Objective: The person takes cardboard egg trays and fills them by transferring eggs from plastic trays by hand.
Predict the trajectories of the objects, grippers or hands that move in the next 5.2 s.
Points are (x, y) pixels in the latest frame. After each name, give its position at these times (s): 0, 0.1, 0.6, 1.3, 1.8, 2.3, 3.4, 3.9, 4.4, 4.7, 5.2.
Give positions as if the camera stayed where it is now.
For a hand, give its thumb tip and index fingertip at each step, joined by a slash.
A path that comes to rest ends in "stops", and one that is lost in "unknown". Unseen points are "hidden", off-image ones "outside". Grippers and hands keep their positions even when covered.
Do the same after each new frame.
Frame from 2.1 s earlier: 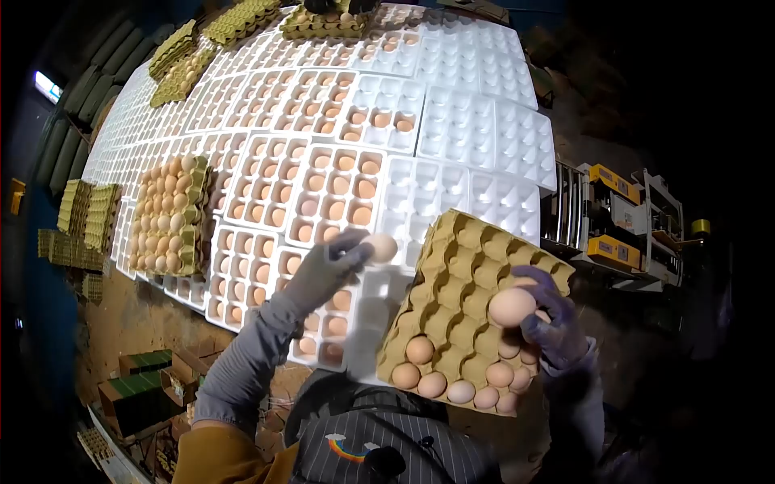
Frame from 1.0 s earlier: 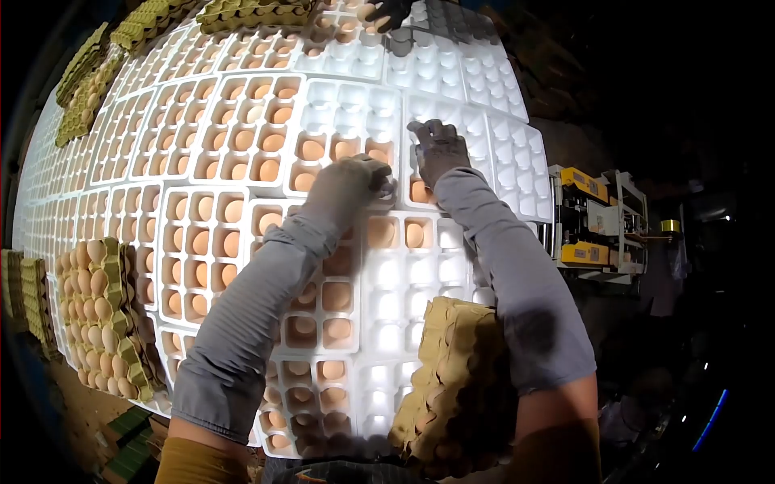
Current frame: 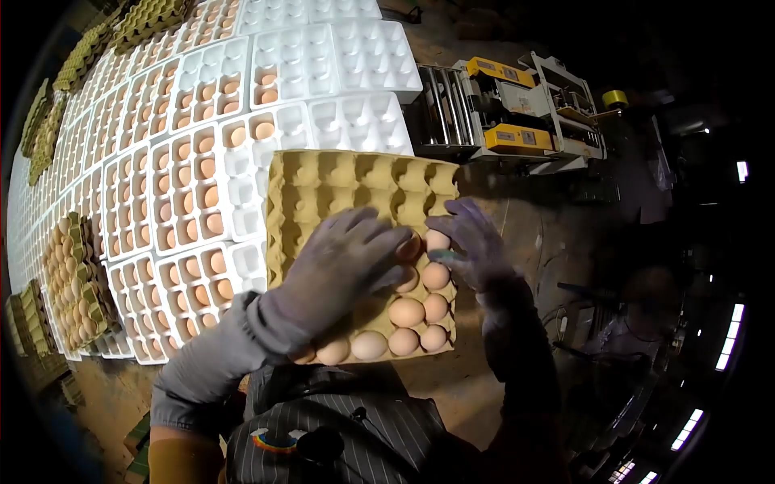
nearly empty cardboard egg tray: (361, 248) (361, 248) (361, 248) (361, 248) (361, 248) (361, 248) (361, 248) (360, 248) (326, 256) (146, 273) (137, 273)
handful of brown eggs: (406, 252) (411, 259) (390, 264) (417, 340) (285, 278) (269, 112) hidden hidden hidden hidden hidden
handful of brown eggs: (436, 273) (444, 261) (450, 291) (508, 309) (472, 280) (314, 84) hidden hidden hidden hidden hidden
left hand: (396, 268)/(409, 233) (410, 256)/(425, 221) (408, 222)/(412, 213) (416, 319)/(426, 292) (268, 253)/(307, 271) (276, 124)/(268, 108) (230, 134)/(231, 119) (273, 263)/(272, 252) (221, 288)/(243, 259) (89, 309)/(115, 296) (94, 363)/(81, 342)
right hand: (441, 246)/(438, 224) (442, 250)/(442, 225) (447, 284)/(446, 256) (505, 296)/(482, 273) (501, 248)/(459, 244) (339, 116)/(337, 90) (372, 62)/(361, 53) (461, 197)/(458, 186) (427, 221)/(411, 204) (178, 235)/(179, 228) (173, 317)/(152, 283)

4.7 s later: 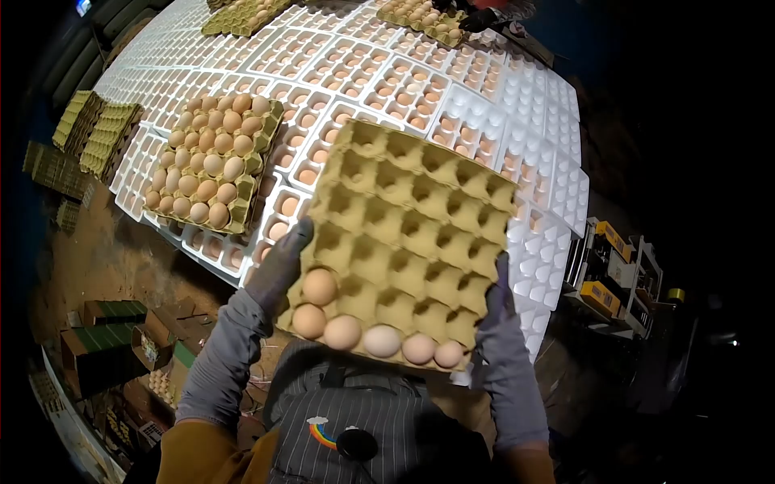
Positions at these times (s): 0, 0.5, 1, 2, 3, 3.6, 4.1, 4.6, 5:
nearly empty cardboard egg tray: (402, 242) (346, 223) (346, 223) (346, 223) (346, 223) (346, 223) (335, 192) (187, 154) (204, 143)
handful of brown eggs: (326, 327) (326, 327) (230, 276) (410, 262) (476, 221) hidden hidden hidden hidden
handful of pale brown eggs: (434, 351) (434, 351) (438, 301) (484, 292) (516, 227) hidden hidden hidden hidden
single brown egg: (320, 287) (320, 287) (320, 287) (320, 287) (320, 287) (272, 259) (291, 264) (232, 124) (233, 35)
left hand: (303, 217)/(326, 227) (241, 264)/(241, 231) (227, 271)/(238, 258) (418, 268)/(417, 245) (451, 245)/(454, 220) (272, 213)/(258, 181) (256, 219)/(232, 163) (142, 195)/(129, 197) (156, 161)/(155, 147)
right hand: (510, 255)/(474, 239) (424, 297)/(433, 261) (409, 304)/(413, 281) (506, 281)/(484, 273) (502, 237)/(509, 226) (272, 283)/(264, 243) (265, 286)/(294, 231) (221, 120)/(245, 113) (233, 32)/(239, 29)

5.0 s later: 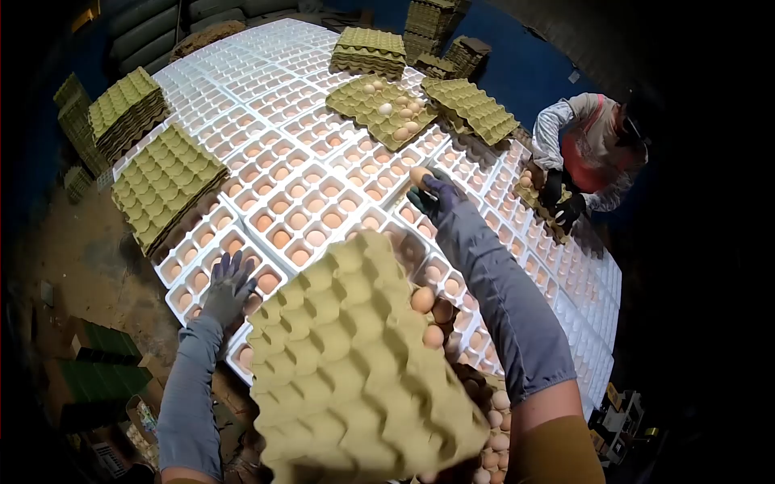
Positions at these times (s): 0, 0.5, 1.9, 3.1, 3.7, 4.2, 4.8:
single brown egg: (420, 177) (395, 133) hidden hidden hidden hidden hidden
handful of brown eggs: hidden hidden (490, 424) (472, 436) (550, 470) (540, 457) (541, 458)
handful of brown eggs: hidden hidden (490, 413) (484, 441) (555, 481) (555, 445) (561, 445)
left hand: (252, 286)/(250, 261) (259, 285)/(255, 258) (487, 423)/(503, 409) (466, 438)/(479, 426) (544, 476)/(557, 464) (541, 460)/(551, 447) (552, 466)/(564, 454)
right hand: (426, 175)/(424, 168) (395, 147)/(397, 140) (484, 399)/(489, 379) (476, 438)/(481, 421) outside/(553, 475) (542, 448)/(546, 439) (565, 433)/(570, 422)

